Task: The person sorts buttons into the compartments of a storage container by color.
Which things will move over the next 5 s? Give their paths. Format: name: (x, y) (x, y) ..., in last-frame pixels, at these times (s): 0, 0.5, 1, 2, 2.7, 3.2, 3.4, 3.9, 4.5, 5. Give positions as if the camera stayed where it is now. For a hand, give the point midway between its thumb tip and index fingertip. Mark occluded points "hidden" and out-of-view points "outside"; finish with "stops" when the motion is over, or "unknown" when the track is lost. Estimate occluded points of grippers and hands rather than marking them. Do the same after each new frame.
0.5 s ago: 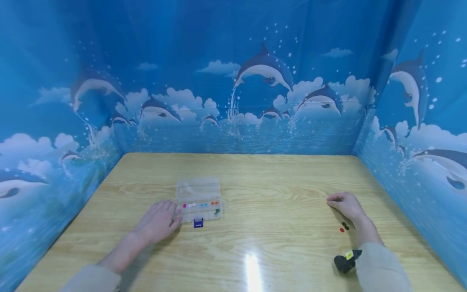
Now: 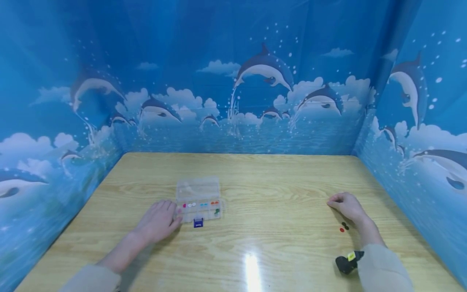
yellow button: (327, 201) (327, 201) (320, 193) (289, 189) (266, 190) (251, 189) (244, 189) (231, 190) (213, 195) (201, 196)
right hand: (328, 203) (329, 199) (321, 193) (290, 189) (266, 189) (251, 188) (245, 188) (231, 189) (213, 196) (202, 197)

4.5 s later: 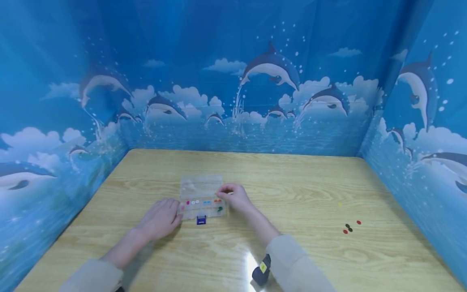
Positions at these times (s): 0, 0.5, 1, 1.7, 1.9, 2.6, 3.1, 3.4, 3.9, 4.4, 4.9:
yellow button: (216, 193) (205, 194) (196, 196) (184, 202) (182, 202) (183, 204) (184, 210) (185, 214) stops
right hand: (216, 194) (205, 195) (195, 197) (184, 201) (182, 202) (182, 203) (197, 191) (216, 183) (246, 178) (270, 177) (288, 177)

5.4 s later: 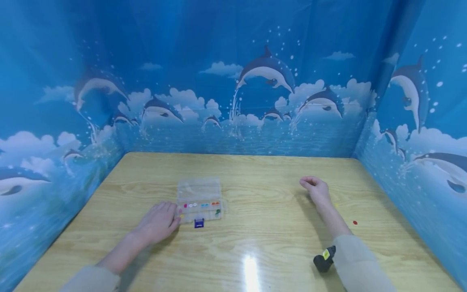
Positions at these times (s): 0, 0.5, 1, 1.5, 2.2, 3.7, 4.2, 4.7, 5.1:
yellow button: (336, 204) (336, 204) (336, 204) (336, 204) (336, 204) (337, 204) (329, 199) (312, 191) (296, 189)
right hand: (301, 180) (318, 182) (333, 188) (338, 200) (337, 203) (338, 202) (330, 198) (312, 190) (297, 188)

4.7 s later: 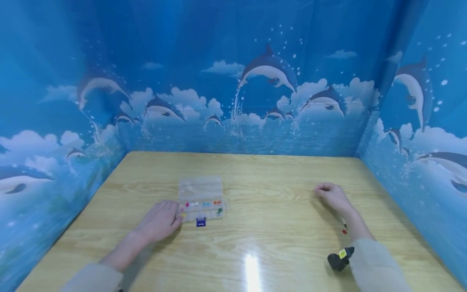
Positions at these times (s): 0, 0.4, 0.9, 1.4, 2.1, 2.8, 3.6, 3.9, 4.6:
yellow button: (314, 191) (298, 188) (278, 188) (258, 187) (238, 189) (210, 191) (188, 199) (185, 203) (182, 206)
right hand: (314, 189) (299, 188) (279, 187) (259, 186) (239, 188) (210, 190) (189, 198) (184, 203) (181, 206)

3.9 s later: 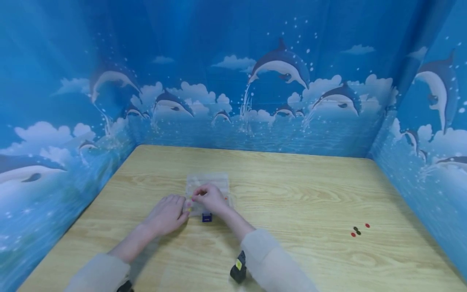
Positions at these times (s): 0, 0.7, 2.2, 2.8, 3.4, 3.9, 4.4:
yellow button: (192, 199) (189, 201) (193, 210) stops
right hand: (191, 198) (188, 201) (233, 178) (264, 174) (296, 174) (320, 177) (344, 184)

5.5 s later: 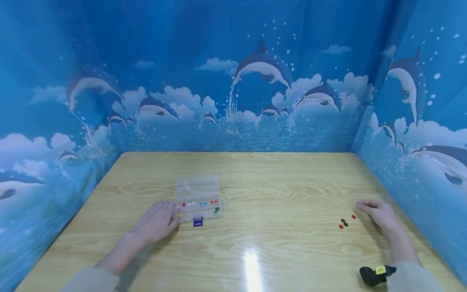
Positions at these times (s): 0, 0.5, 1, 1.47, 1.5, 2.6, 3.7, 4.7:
red button: (354, 217) (354, 217) (353, 216) (354, 217) (354, 217) (346, 208) (310, 191) (272, 189)

